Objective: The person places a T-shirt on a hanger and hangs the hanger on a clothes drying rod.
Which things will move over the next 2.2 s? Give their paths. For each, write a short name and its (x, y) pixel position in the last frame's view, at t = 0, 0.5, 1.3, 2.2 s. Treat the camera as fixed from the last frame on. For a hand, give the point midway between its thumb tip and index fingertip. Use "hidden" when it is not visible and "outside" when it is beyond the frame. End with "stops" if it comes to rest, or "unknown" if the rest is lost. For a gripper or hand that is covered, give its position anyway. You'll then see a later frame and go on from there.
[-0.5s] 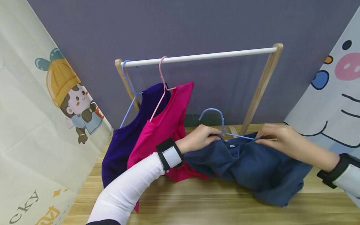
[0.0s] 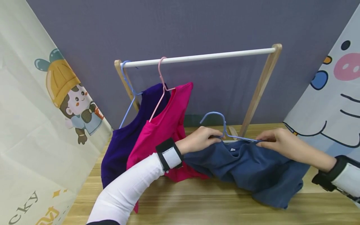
dark blue T-shirt: (253, 167) (256, 160) (245, 174) hidden
light blue hanger: (225, 134) (240, 121) (238, 141) hidden
left hand: (224, 140) (209, 136) (206, 126) unknown
right hand: (260, 143) (274, 132) (281, 184) unknown

